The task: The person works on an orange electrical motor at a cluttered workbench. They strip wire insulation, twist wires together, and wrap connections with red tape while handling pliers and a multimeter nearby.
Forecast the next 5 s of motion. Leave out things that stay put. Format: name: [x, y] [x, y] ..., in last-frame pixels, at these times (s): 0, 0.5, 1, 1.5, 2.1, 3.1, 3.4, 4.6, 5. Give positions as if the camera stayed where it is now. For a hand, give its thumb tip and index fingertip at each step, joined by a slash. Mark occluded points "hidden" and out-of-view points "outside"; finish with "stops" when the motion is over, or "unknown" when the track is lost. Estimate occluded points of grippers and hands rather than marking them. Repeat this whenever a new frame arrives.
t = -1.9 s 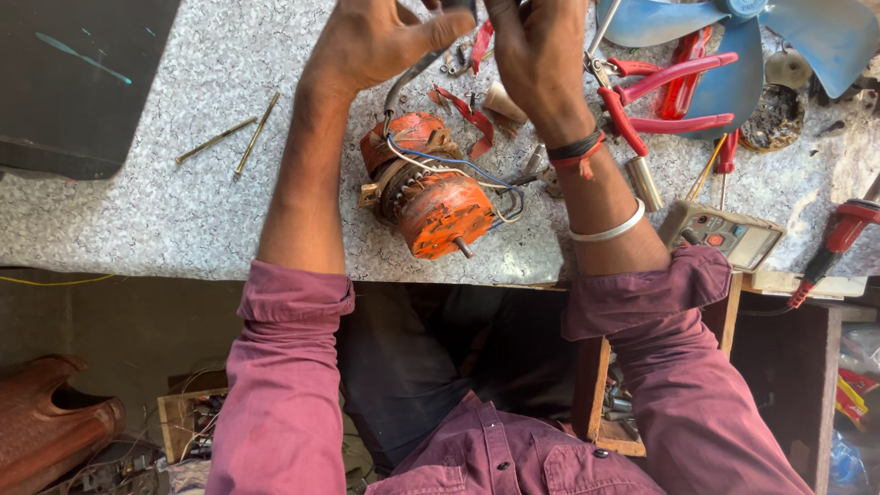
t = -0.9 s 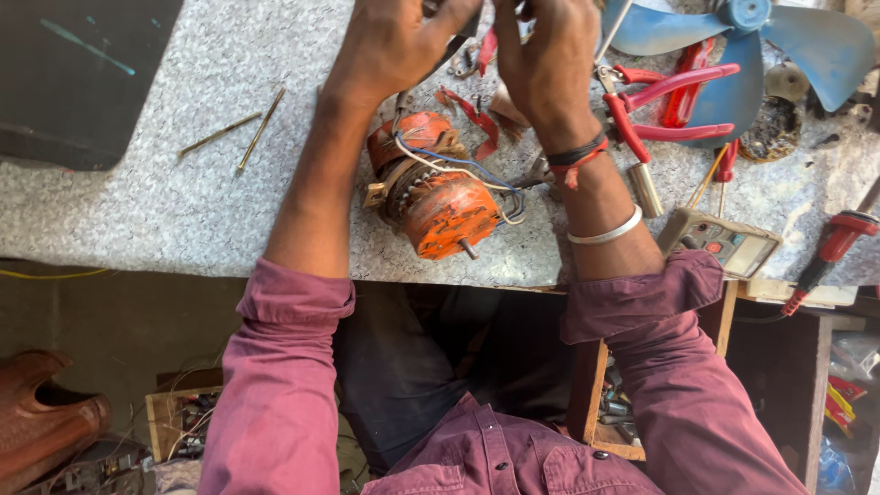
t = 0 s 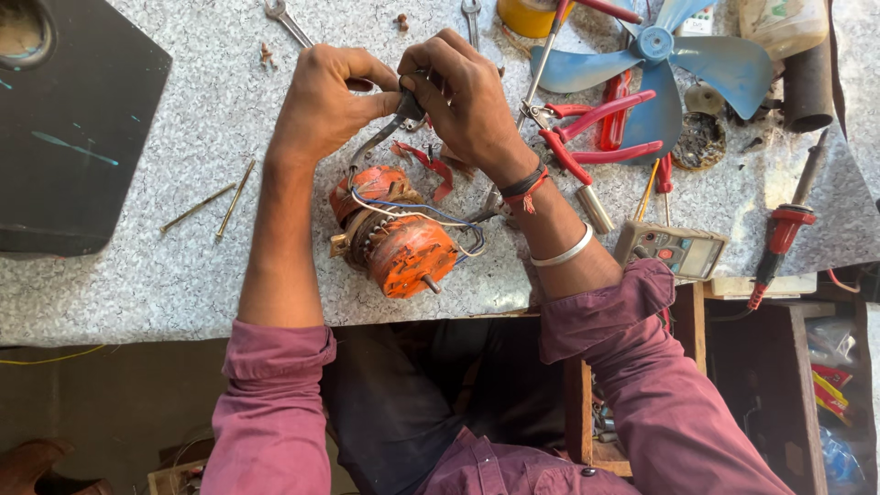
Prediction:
black cylindrical plug cap: [410, 104] [412, 92] [408, 88] [403, 86] [405, 97] [403, 90] [404, 94] [409, 66] [411, 61]
dark grey power cable: [377, 139] [361, 163] [364, 159] [361, 159] [359, 158] [359, 153] [360, 156] [356, 141] [353, 139]
left hand: [403, 103]/[400, 84] [413, 83]/[404, 74] [410, 84]/[397, 75] [406, 84]/[412, 57] [410, 93]/[402, 81] [402, 84]/[404, 79] [399, 91]/[399, 84] [397, 79]/[391, 46] [393, 67]/[385, 51]
right hand: [408, 83]/[409, 72] [414, 82]/[415, 74] [413, 76]/[413, 75] [423, 71]/[415, 79] [416, 80]/[417, 73] [425, 71]/[429, 69] [419, 82]/[418, 75] [434, 45]/[439, 45] [421, 59]/[436, 60]

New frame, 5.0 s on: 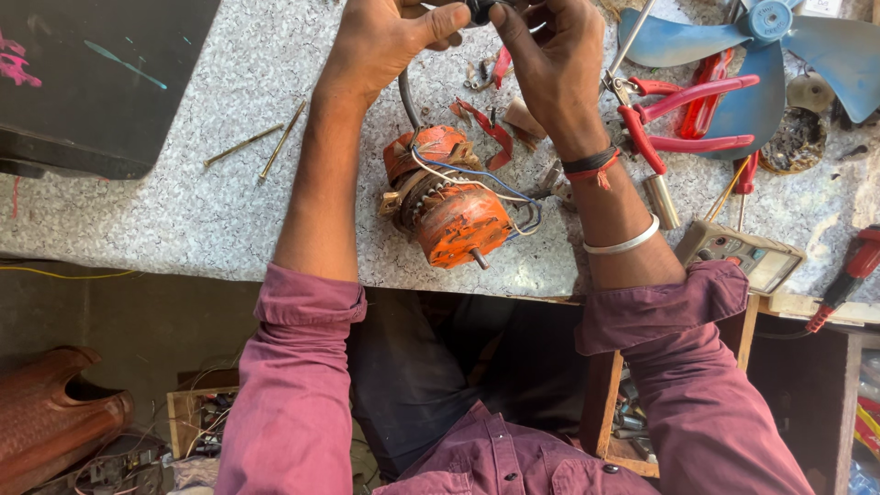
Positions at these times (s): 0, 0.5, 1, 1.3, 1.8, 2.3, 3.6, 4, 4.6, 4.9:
black cylindrical plug cap: [480, 10] [483, 15] [482, 13] [483, 14] [488, 10] [488, 27] [466, 25] [463, 11] [464, 29] [480, 37]
dark grey power cable: [404, 91] [409, 88] [411, 90] [411, 90] [410, 92] [412, 102] [400, 91] [415, 75] [450, 83] [476, 81]
left hand: [461, 14]/outside [461, 7]/[446, 21] [464, 7]/[455, 12] [465, 10]/[456, 11] [470, 9]/outside [472, 31]/[460, 9] [457, 7]/outside [448, 9]/outside [465, 12]/outside [472, 30]/[470, 19]
right hand: [492, 9]/[508, 12] [509, 3]/[516, 3] [485, 24]/outside [494, 25]/[502, 10] [481, 25]/outside [484, 32]/[511, 15] [469, 28]/[481, 18] [476, 21]/[481, 15] [479, 25]/[492, 18] [485, 24]/[498, 20]

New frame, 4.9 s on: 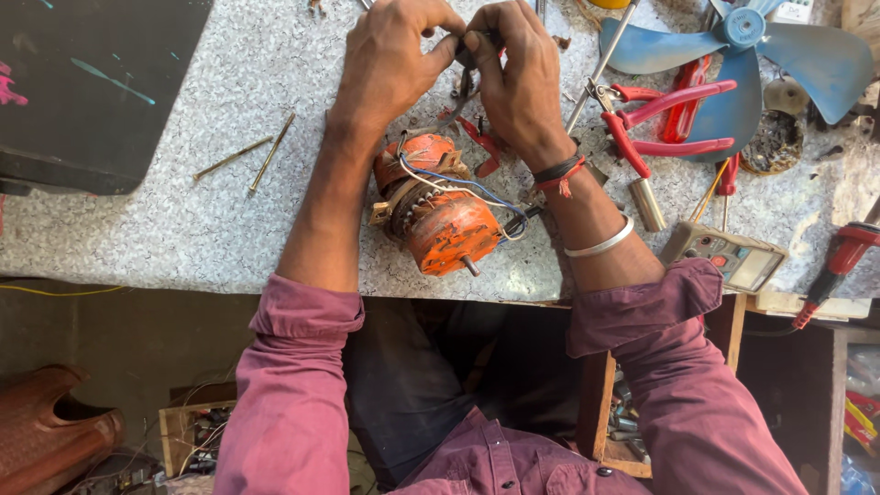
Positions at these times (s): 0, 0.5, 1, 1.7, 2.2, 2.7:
black cylindrical plug cap: [466, 48] [472, 43] [476, 48] [469, 51] [472, 64] [470, 67]
left hand: [458, 41]/[456, 30] [465, 39]/[463, 24] [469, 38]/[469, 25] [463, 38]/[460, 37] [466, 49]/[460, 45] [466, 55]/[461, 58]
right hand: [471, 35]/[483, 31] [479, 26]/[480, 29] [488, 25]/[494, 20] [494, 32]/[490, 28] [501, 46]/[490, 41] [492, 46]/[478, 45]

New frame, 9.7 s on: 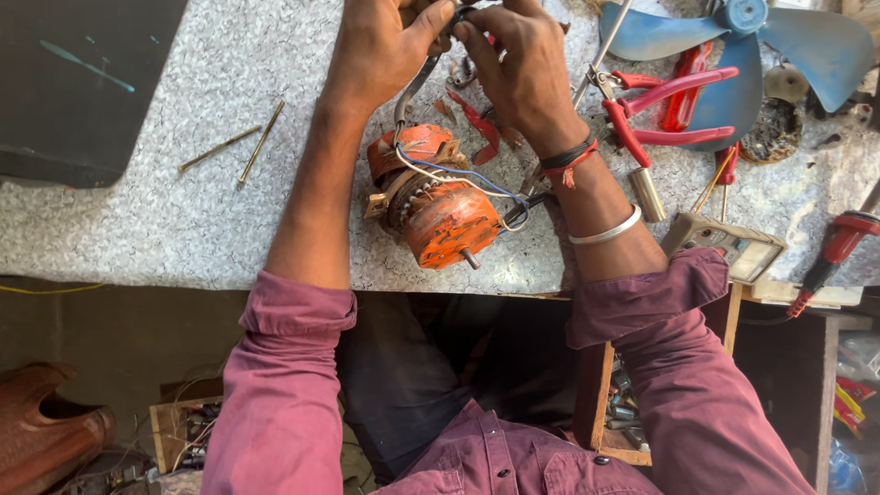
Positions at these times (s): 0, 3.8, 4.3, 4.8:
dark grey power cable: [417, 83] [437, 81] [430, 84] [423, 81]
right hand: [462, 31]/[470, 25] [474, 9]/[488, 7] [460, 15]/[469, 6] [449, 20]/[457, 9]

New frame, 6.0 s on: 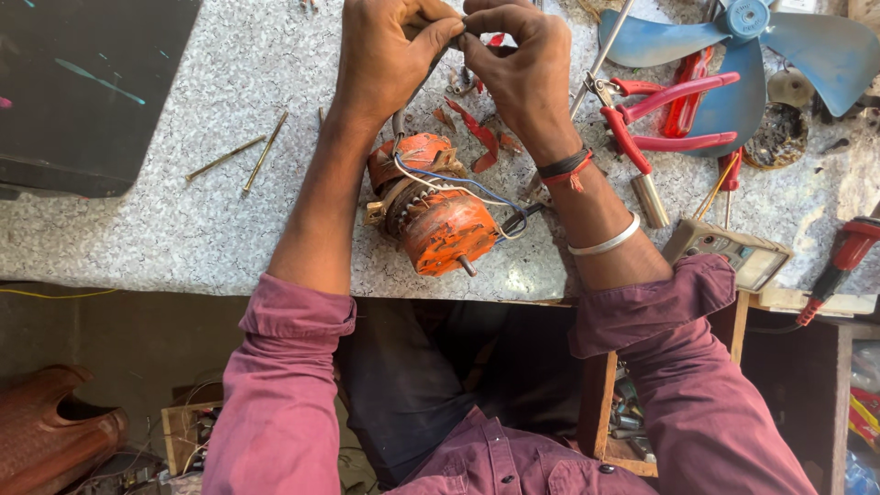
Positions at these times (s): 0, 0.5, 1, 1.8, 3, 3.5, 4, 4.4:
black cylindrical plug cap: [459, 34] [467, 25] [461, 34] [455, 47] [463, 32] [456, 57] [460, 52] [452, 44]
dark grey power cable: [417, 87] [397, 118] [395, 122] [421, 92] [417, 84] [414, 96] [421, 107] [415, 98]
left hand: [462, 20]/[457, 20] [458, 29]/[459, 9] [457, 27]/[456, 14] [446, 24]/[435, 16] [456, 21]/[455, 16] [455, 42]/[457, 21] [454, 33]/[478, 33] [441, 25]/[458, 21]
right hand: [462, 33]/[466, 21] [475, 32]/[481, 20] [470, 41]/[476, 26] [470, 41]/[458, 28] [467, 37]/[467, 27] [461, 57]/[469, 45] [471, 47]/[481, 39] [450, 49]/[468, 29]

